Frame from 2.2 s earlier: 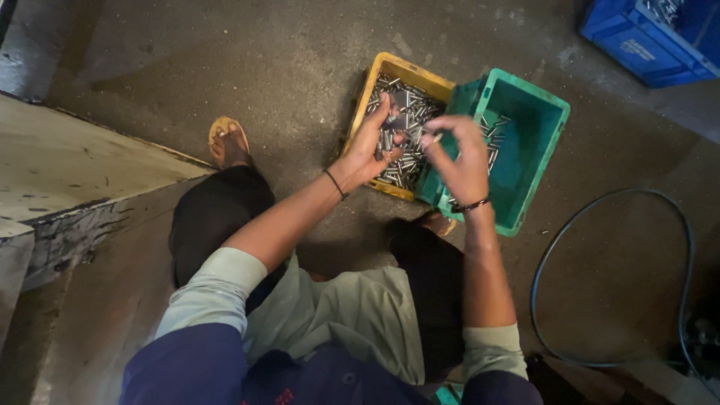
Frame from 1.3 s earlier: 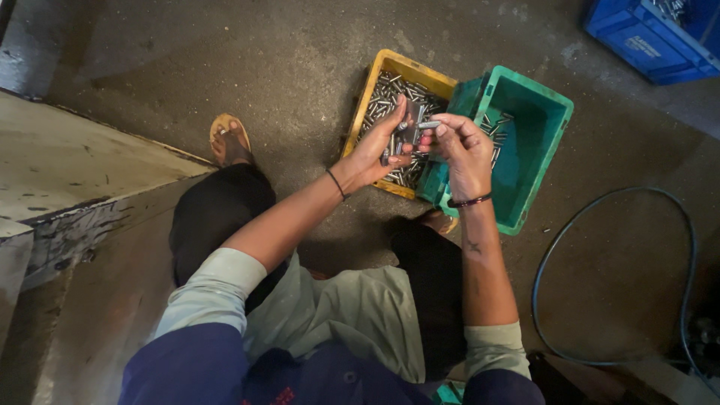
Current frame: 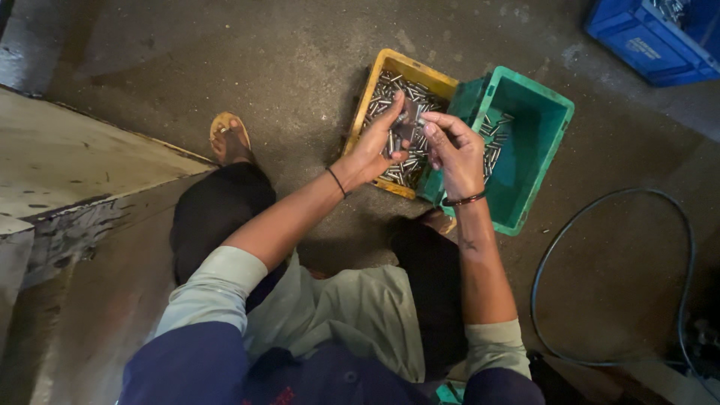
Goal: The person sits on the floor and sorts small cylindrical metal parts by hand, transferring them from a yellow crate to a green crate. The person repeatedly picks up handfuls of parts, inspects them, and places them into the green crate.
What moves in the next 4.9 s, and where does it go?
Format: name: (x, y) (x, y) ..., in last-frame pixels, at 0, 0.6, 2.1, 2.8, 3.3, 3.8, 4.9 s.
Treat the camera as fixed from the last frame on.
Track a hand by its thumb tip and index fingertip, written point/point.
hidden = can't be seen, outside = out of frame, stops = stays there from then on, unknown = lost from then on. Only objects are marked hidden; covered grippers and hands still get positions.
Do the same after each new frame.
flat slotted metal gauge: (409, 117) (416, 108) (403, 120) (405, 130) (407, 128) (386, 111) (394, 123)
small metal pin: (425, 123) (441, 139) hidden hidden hidden hidden hidden
left hand: (397, 94)/(409, 117) (400, 97)/(409, 115) (395, 98)/(401, 119) (398, 106)/(410, 129) (398, 105)/(408, 127) (370, 99)/(387, 116) (385, 94)/(407, 120)
right hand: (428, 126)/(424, 117) (450, 131)/(446, 129) (412, 140)/(415, 131) (418, 138)/(414, 131) (420, 138)/(416, 133) (414, 144)/(416, 127) (419, 140)/(415, 128)

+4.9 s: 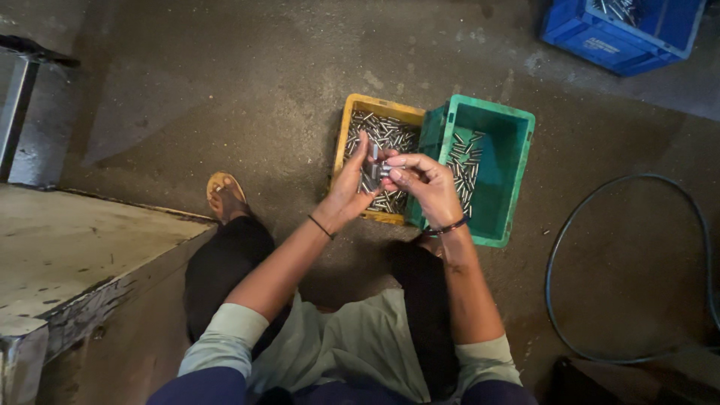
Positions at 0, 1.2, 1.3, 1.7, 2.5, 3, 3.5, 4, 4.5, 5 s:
flat slotted metal gauge: (372, 159) (377, 162) (377, 163) (358, 143) (371, 162) (375, 159) (377, 158) (379, 158) (376, 159) (369, 156)
left hand: (359, 134)/(384, 154) (366, 142)/(382, 156) (366, 143)/(382, 157) (341, 128)/(359, 142) (362, 129)/(405, 138) (364, 135)/(405, 146) (366, 135)/(405, 146) (367, 139)/(403, 151) (365, 137)/(405, 142) (356, 132)/(395, 133)
right hand: (397, 171)/(391, 160) (390, 169)/(396, 160) (387, 168)/(394, 158) (407, 168)/(412, 156) (379, 180)/(387, 165) (399, 168)/(397, 160) (403, 164)/(406, 155) (398, 170)/(405, 158) (383, 170)/(383, 158) (380, 174)/(383, 156)

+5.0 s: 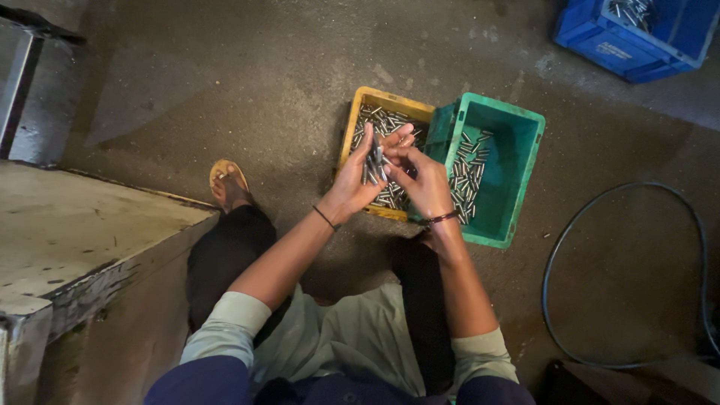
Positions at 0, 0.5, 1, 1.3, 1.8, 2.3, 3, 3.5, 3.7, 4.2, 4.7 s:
left hand: (364, 125)/(403, 128) (370, 129)/(394, 147) (373, 124)/(388, 147) (370, 123)/(410, 132) (366, 127)/(405, 135) (367, 124)/(410, 136) (371, 129)/(408, 141) (350, 117)/(385, 118) (363, 125)/(401, 133) (369, 124)/(407, 138) (364, 122)/(404, 128)
right hand: (386, 169)/(390, 151) (389, 174)/(396, 161) (390, 171)/(391, 153) (390, 173)/(402, 164) (389, 177)/(391, 159) (409, 157)/(405, 150) (399, 160)/(396, 154) (412, 165)/(409, 151) (395, 172)/(389, 158) (408, 156)/(408, 151) (396, 164)/(399, 158)

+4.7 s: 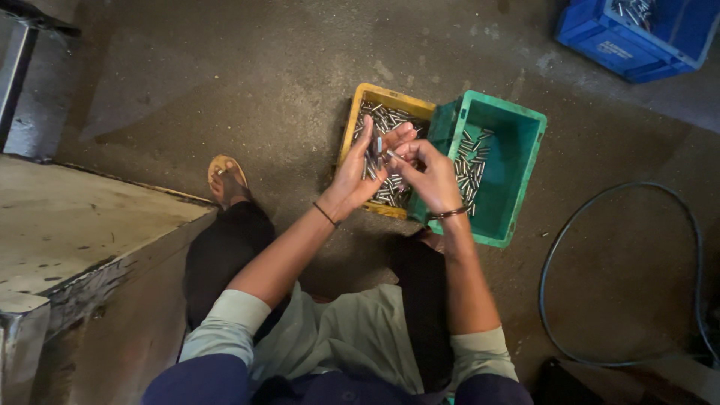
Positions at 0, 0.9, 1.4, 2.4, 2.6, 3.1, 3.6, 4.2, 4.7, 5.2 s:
flat slotted metal gauge: (376, 146) (382, 148) (371, 143) (381, 147) (385, 147) (377, 145) (380, 141) (385, 138) stops
small metal pin: hidden hidden (400, 164) (391, 153) (392, 154) hidden hidden hidden hidden hidden
right hand: (396, 162)/(399, 156) (398, 159)/(391, 148) (411, 156)/(404, 157) (403, 153)/(397, 144) (405, 154)/(396, 148) (377, 171)/(386, 157) (410, 165)/(402, 155) (425, 145)/(411, 151) (399, 159)/(395, 152) (406, 157)/(399, 151)

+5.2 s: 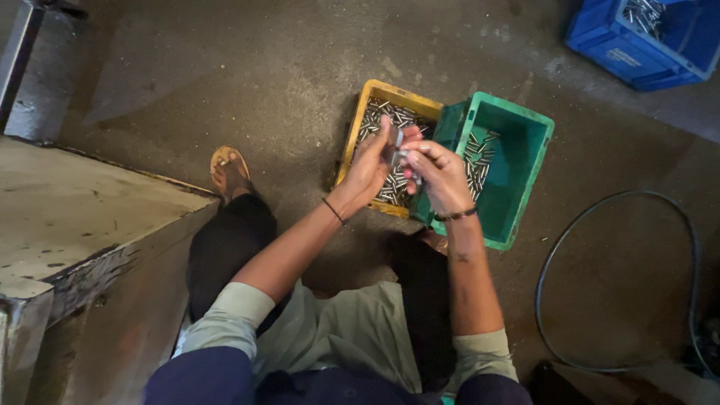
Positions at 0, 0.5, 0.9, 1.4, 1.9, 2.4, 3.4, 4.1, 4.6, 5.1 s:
flat slotted metal gauge: (395, 138) (386, 132) (381, 158) (379, 157) (378, 156) (372, 158) (387, 150) (420, 138) (417, 127) (405, 137)
handful of metal pins: hidden hidden hidden hidden hidden (455, 174) (486, 184) (469, 167) (405, 165) (396, 166)
left hand: (381, 120)/(410, 132) (388, 140)/(390, 137) (392, 181)/(384, 157) (390, 167)/(385, 160) (385, 162)/(385, 156) (380, 160)/(381, 155) (380, 156)/(389, 151) (406, 143)/(420, 140) (402, 131)/(415, 133) (394, 135)/(408, 139)
right hand: (411, 155)/(404, 149) (476, 135)/(480, 123) (436, 152)/(468, 119) (421, 190)/(440, 156) (425, 190)/(447, 157) (430, 181)/(441, 162) (528, 169)/(495, 164) (505, 151)/(488, 156) (425, 150)/(417, 150) (437, 126)/(431, 122)

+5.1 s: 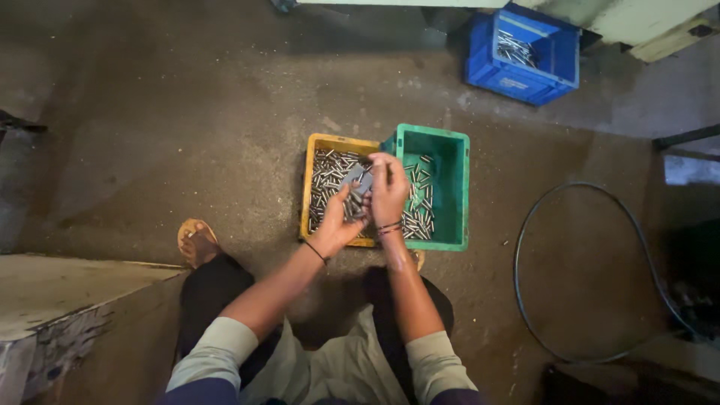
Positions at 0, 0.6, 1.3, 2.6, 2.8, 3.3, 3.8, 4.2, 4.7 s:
flat slotted metal gauge: (357, 179) (346, 158) (350, 163) (355, 176) (348, 171) (335, 166) (341, 179) (347, 178) (339, 177)
handful of metal pins: (356, 206) (339, 193) (341, 193) (345, 200) (341, 197) (332, 200) stops
left hand: (347, 180)/(360, 180) (331, 161)/(345, 167) (331, 162)/(348, 169) (338, 159)/(352, 178) (327, 158)/(342, 177) (313, 162)/(330, 170) (324, 162)/(338, 180) (332, 162)/(345, 183) (320, 162)/(336, 177)
right hand: (379, 161)/(373, 159) (343, 195)/(340, 167) (372, 164)/(369, 164) (366, 176)/(367, 171) (380, 163)/(370, 164) (333, 189)/(340, 189) (368, 173)/(361, 171) (363, 179)/(358, 175) (370, 171)/(364, 177)

